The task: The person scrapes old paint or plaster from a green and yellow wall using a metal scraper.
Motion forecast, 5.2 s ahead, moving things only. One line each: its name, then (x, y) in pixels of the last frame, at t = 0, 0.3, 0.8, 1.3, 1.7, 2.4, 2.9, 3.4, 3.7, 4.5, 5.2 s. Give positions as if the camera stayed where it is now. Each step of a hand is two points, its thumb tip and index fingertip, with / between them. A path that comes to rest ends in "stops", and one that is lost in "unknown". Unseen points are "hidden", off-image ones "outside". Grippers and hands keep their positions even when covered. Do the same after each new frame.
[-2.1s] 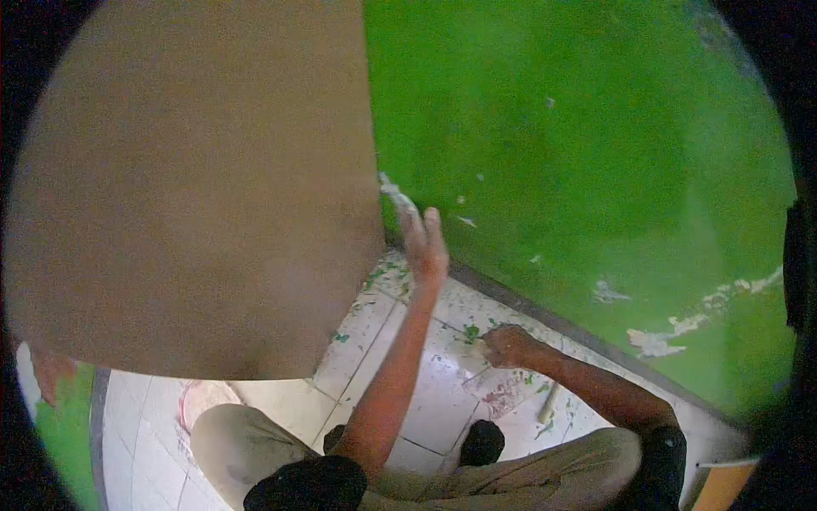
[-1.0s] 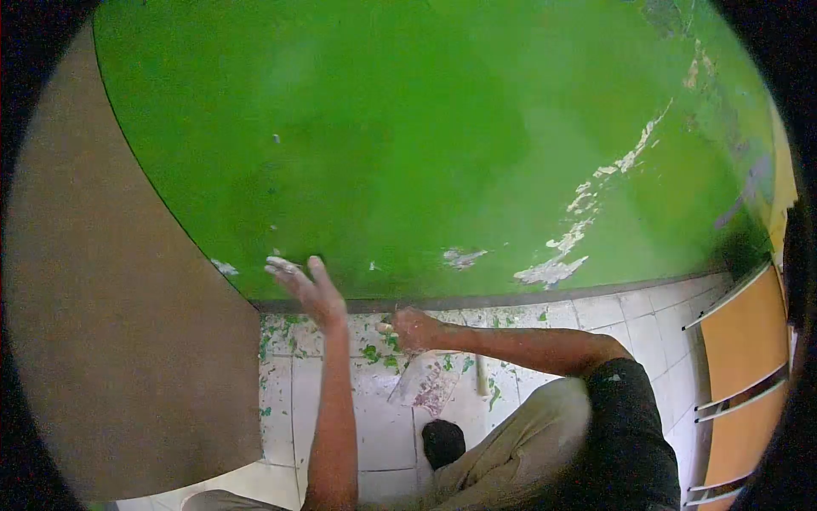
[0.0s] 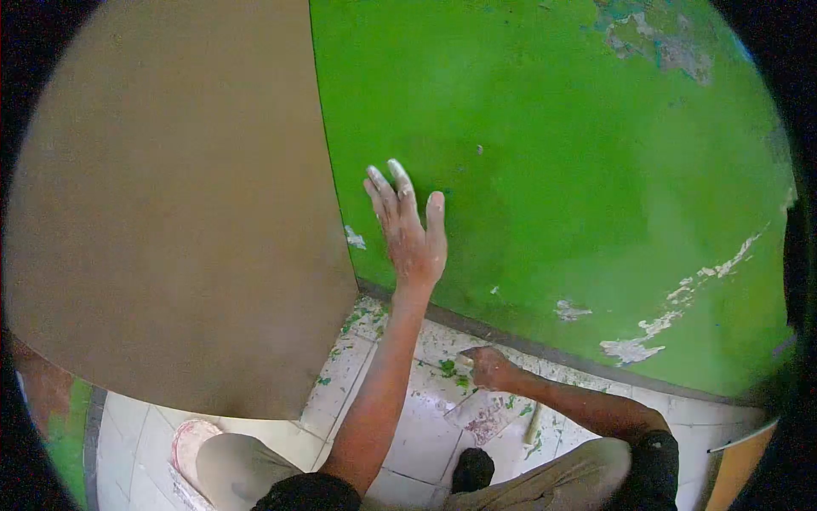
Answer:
wide plaster-stained metal scraper: (483, 362) (488, 341) (525, 239) (535, 209) (521, 229) (477, 217) (495, 215) (518, 194) (512, 209) (511, 227) (541, 90)
left hand: (440, 197)/(389, 165) (478, 227)/(448, 173) (444, 228)/(469, 228) (446, 185)/(465, 210) (442, 205)/(453, 230) (413, 182)/(414, 211) (432, 174)/(432, 185) (452, 140)/(451, 160) (443, 156)/(448, 180) (446, 170)/(451, 187) (442, 34)/(454, 59)
right hand: (468, 380)/(456, 364) (472, 367)/(454, 341) (470, 261)/(463, 209) (463, 221)/(464, 178) (456, 240)/(457, 199) (463, 250)/(456, 203) (483, 249)/(483, 199) (512, 238)/(511, 175) (505, 246)/(505, 191) (503, 248)/(504, 204) (546, 126)/(537, 62)

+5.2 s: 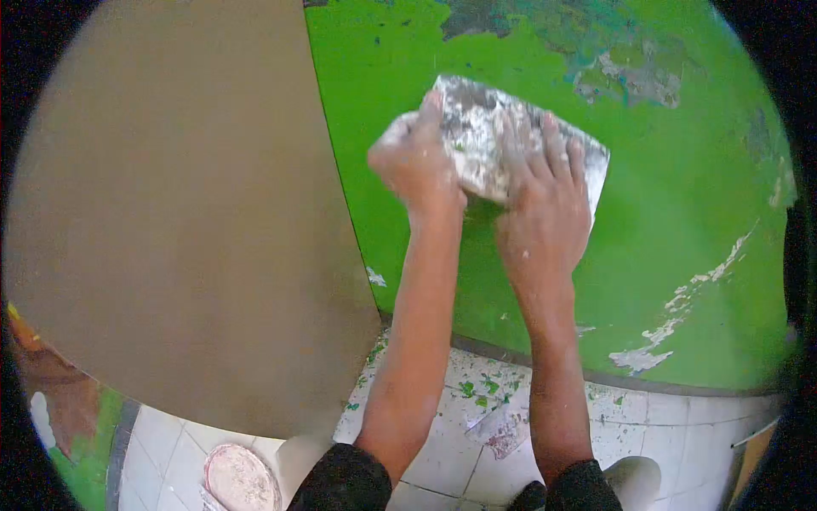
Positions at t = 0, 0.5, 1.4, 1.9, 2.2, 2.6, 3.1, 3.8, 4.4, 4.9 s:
wide plaster-stained metal scraper: (517, 149) (514, 156) (543, 235) (542, 227) (550, 187) (550, 212) (561, 174) (556, 141) (651, 232) (640, 239)
left hand: (431, 107)/(443, 129) (425, 106)/(439, 128) (476, 186)/(484, 213) (477, 187)/(485, 210) (473, 146)/(488, 171) (471, 160)/(487, 185) (476, 122)/(493, 149) (461, 87)/(476, 106) (487, 126)/(488, 100) (505, 103)/(488, 101)
right hand: (522, 182)/(511, 125) (516, 193)/(506, 140) (540, 266)/(539, 224) (534, 255)/(536, 218) (558, 234)/(550, 183) (552, 252)/(547, 195) (569, 218)/(559, 158) (567, 187)/(555, 130) (633, 293)/(635, 260) (628, 303)/(625, 266)

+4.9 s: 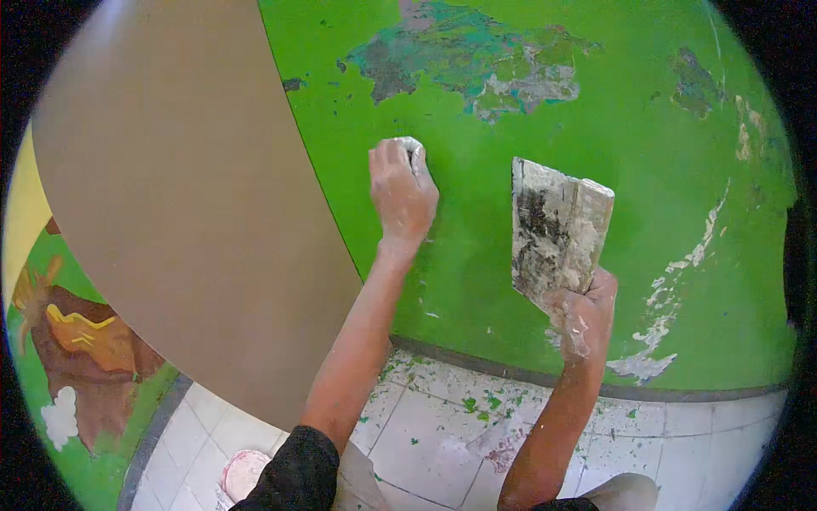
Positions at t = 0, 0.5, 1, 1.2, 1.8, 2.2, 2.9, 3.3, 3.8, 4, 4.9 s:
wide plaster-stained metal scraper: (559, 233) (572, 237) (617, 256) (616, 266) (607, 274) (617, 272) (552, 308) (476, 400) (478, 412) (478, 412) (480, 419)
left hand: (422, 146)/(410, 147) (456, 164)/(417, 118) (513, 321)/(524, 290) (474, 265)/(448, 227) (448, 306)/(454, 326) (452, 280)/(423, 296) (434, 312)/(436, 327) (419, 331)/(420, 339) (400, 331)/(402, 334) (417, 338)/(409, 346) (279, 354)/(278, 358)
right hand: (552, 294)/(549, 261) (566, 267)/(575, 252) (621, 265)/(634, 260) (624, 274)/(639, 263) (615, 282)/(626, 270) (614, 282)/(625, 270) (547, 326)/(554, 313) (474, 395)/(477, 388) (483, 396)/(491, 391) (479, 393)/(490, 382) (368, 336)/(375, 319)

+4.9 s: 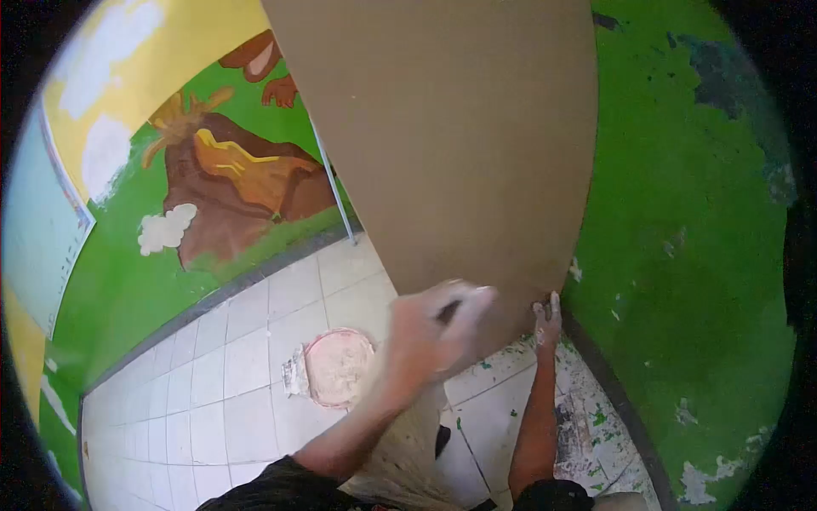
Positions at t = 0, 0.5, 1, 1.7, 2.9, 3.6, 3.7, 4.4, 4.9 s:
wide plaster-stained metal scraper: (572, 428) (572, 428) (572, 428) (572, 428) (572, 428) (570, 440) (579, 440) (625, 477) (642, 462)
left hand: (482, 296)/(476, 298) (416, 343)/(408, 341) (446, 376)/(429, 370) (445, 389)/(435, 386) (501, 394)/(497, 359) (568, 391)/(571, 367) (561, 373)/(558, 347) (609, 302)/(592, 268) (680, 359)/(713, 355)
right hand: (535, 303)/(548, 291) (555, 278)/(570, 270) (537, 320)/(551, 309) (559, 282)/(572, 268) (518, 363)/(522, 351) (562, 449)/(576, 448) (576, 449)/(587, 448) (616, 480)/(625, 478) (637, 468)/(651, 457)

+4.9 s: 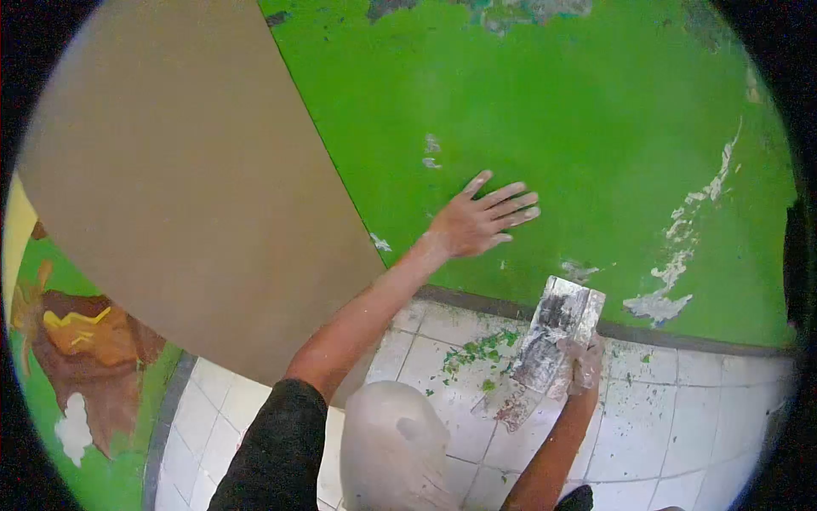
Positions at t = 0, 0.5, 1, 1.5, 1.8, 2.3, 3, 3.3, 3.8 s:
wide plaster-stained metal scraper: (558, 336) (564, 337) (573, 338) (529, 367) (621, 427) (652, 321) (533, 173) outside outside
left hand: (510, 238)/(534, 207) (420, 85)/(348, 79) (403, 64)/(324, 31) (398, 116)/(304, 63) unknown
right hand: (563, 343)/(570, 325) (585, 329)/(583, 314) (600, 349)/(609, 319) (570, 380)/(631, 355) (639, 388)/(672, 367) (611, 299)/(604, 266) (564, 178)/(489, 95) outside (555, 31)/outside

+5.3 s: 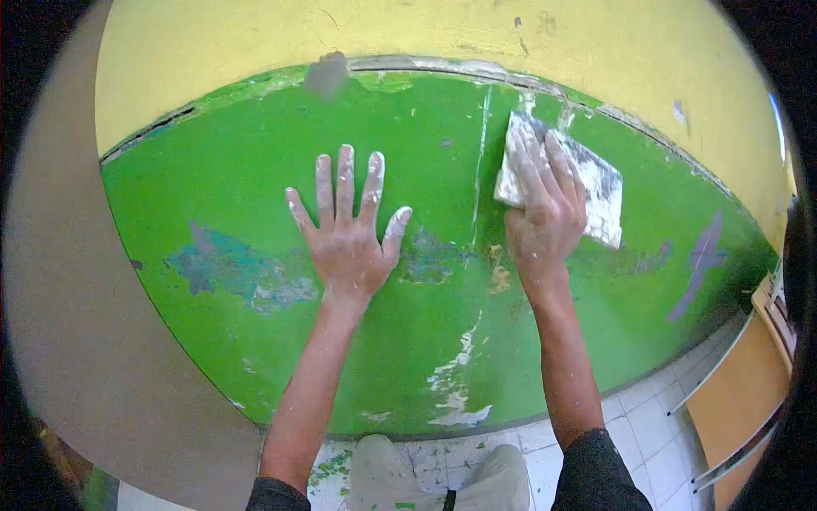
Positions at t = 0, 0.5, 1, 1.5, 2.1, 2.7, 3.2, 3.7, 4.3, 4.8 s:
wide plaster-stained metal scraper: (560, 178) (557, 162) (549, 163) (534, 186) (473, 123) (436, 158) (390, 116) (398, 165) (390, 137) (435, 143)
right hand: (537, 200)/(516, 148) (530, 173)/(511, 125) (522, 175)/(496, 126) (498, 197)/(479, 156) (419, 135)/(396, 103) (374, 174)/(357, 142) (324, 134)/(315, 103) (325, 181)/(318, 147) (314, 159)/(316, 132) (357, 164)/(357, 137)

